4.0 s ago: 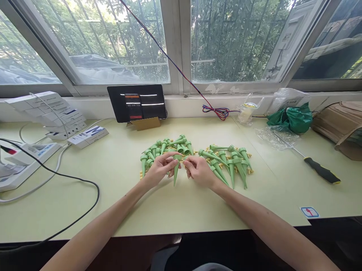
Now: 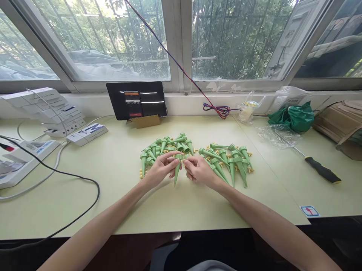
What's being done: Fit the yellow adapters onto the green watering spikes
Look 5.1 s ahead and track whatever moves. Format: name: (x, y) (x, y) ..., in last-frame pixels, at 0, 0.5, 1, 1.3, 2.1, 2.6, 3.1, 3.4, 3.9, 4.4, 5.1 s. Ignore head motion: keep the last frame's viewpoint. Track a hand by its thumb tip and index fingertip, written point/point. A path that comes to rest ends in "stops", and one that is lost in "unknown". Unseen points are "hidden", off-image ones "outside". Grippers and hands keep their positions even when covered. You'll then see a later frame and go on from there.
green watering spike: (177, 169) (178, 169) (178, 170) (178, 170) (178, 169) (178, 169) (176, 166) (175, 165) (169, 161) (169, 160) (165, 163)
yellow T-shaped adapter: (183, 161) (183, 161) (183, 161) (183, 162) (183, 162) (182, 162) (182, 161) (182, 161) (175, 159) (174, 159) (176, 164)
left hand: (180, 160)/(184, 154) (180, 160)/(184, 154) (180, 160)/(184, 154) (181, 160)/(184, 154) (181, 159)/(184, 154) (181, 159)/(184, 154) (180, 156)/(185, 154) (179, 155)/(184, 155) (170, 151)/(170, 144) (171, 151)/(171, 145) (170, 149)/(172, 147)
right hand: (183, 160)/(187, 169) (184, 161)/(187, 171) (184, 161)/(187, 171) (183, 160)/(188, 170) (184, 161)/(187, 171) (184, 161)/(188, 171) (181, 159)/(183, 170) (184, 156)/(184, 171) (187, 157)/(190, 165) (183, 162)/(182, 160) unknown

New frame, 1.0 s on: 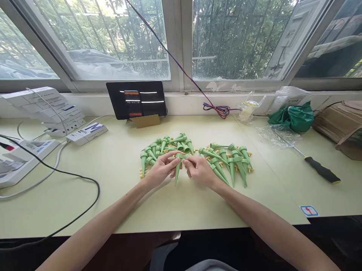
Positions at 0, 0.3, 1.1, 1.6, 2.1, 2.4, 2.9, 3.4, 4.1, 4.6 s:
green watering spike: (178, 169) (178, 169) (178, 169) (178, 168) (175, 165) (175, 165) (169, 160) (169, 160) (165, 162) (168, 171)
yellow T-shaped adapter: (183, 161) (183, 161) (182, 161) (182, 161) (182, 161) (182, 161) (175, 158) (174, 158) (176, 163) (177, 167)
left hand: (180, 160)/(184, 154) (180, 160)/(184, 154) (181, 159)/(184, 154) (181, 159)/(184, 154) (179, 156)/(185, 154) (179, 155)/(184, 155) (170, 150)/(170, 144) (171, 150)/(171, 144) (170, 149)/(172, 146) (178, 162)/(175, 163)
right hand: (184, 160)/(187, 170) (183, 160)/(188, 170) (184, 161)/(187, 170) (183, 161)/(188, 170) (181, 159)/(183, 170) (184, 155)/(184, 170) (186, 156)/(190, 165) (183, 162)/(181, 160) unknown

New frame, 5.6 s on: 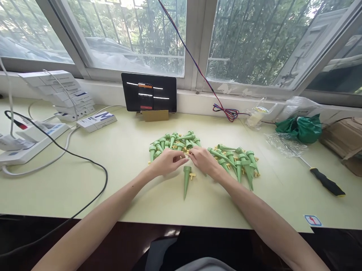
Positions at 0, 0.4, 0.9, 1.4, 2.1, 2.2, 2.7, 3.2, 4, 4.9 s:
green watering spike: (186, 180) (186, 180) (186, 180) (185, 181) (183, 165) stops
yellow T-shaped adapter: (192, 175) (192, 175) (192, 175) (192, 175) (189, 159) stops
small yellow valve screw: hidden hidden (198, 153) (196, 152) (196, 151) (196, 152) (194, 156) (192, 158) stops
left hand: (188, 160)/(183, 166) (184, 157)/(180, 163) (189, 164)/(186, 165) (190, 171)/(188, 168) (186, 156)/(185, 156) (186, 155)/(185, 155) (186, 153)/(183, 153) (187, 155)/(184, 154) (188, 155)/(184, 155) (189, 161)/(184, 156)
right hand: (189, 154)/(190, 158) (190, 152)/(189, 155) (199, 155)/(197, 156) (197, 154)/(194, 153) (198, 152)/(196, 154) (197, 154)/(195, 154) (195, 157)/(193, 157) (192, 159)/(191, 157) (192, 160)/(191, 160) (190, 160)/(190, 164)

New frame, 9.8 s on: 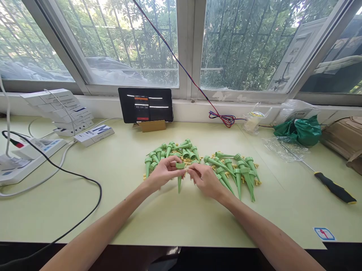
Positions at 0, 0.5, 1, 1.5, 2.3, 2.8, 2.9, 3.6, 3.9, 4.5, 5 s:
left hand: (187, 170)/(182, 166) (187, 170)/(182, 167) (187, 170)/(182, 166) (187, 169)/(182, 166) (188, 174)/(184, 164) (188, 175)/(184, 165) (188, 175)/(183, 165) (189, 176)/(184, 165) (188, 172)/(185, 163) (188, 170)/(192, 167) (188, 169)/(189, 161)
right hand: (189, 170)/(187, 176) (189, 170)/(188, 177) (188, 170)/(188, 174) (188, 170)/(188, 173) (190, 168)/(191, 172) (190, 169)/(191, 174) (190, 169)/(191, 174) (190, 167)/(195, 177) (190, 166)/(192, 176) (188, 167)/(191, 178) (190, 165)/(191, 174)

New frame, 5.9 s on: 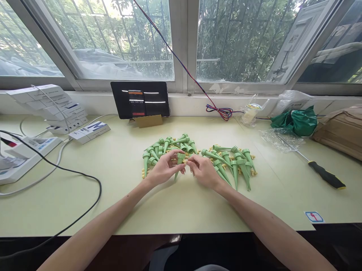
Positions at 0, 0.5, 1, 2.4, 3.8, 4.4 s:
green watering spike: (178, 166) (179, 165) (179, 163) (188, 162) (223, 178) (223, 178)
yellow T-shaped adapter: (184, 161) (186, 161) (186, 162) hidden (215, 178) (215, 178)
left hand: (187, 164)/(185, 155) (186, 165)/(186, 154) (186, 164)/(185, 154) (186, 165)/(185, 152) (181, 163)/(181, 167) (179, 159)/(178, 164)
right hand: (188, 161)/(189, 168) (189, 160)/(190, 170) (187, 159)/(192, 169) (191, 154)/(189, 151) (218, 149)/(217, 146) (213, 143)/(212, 141)

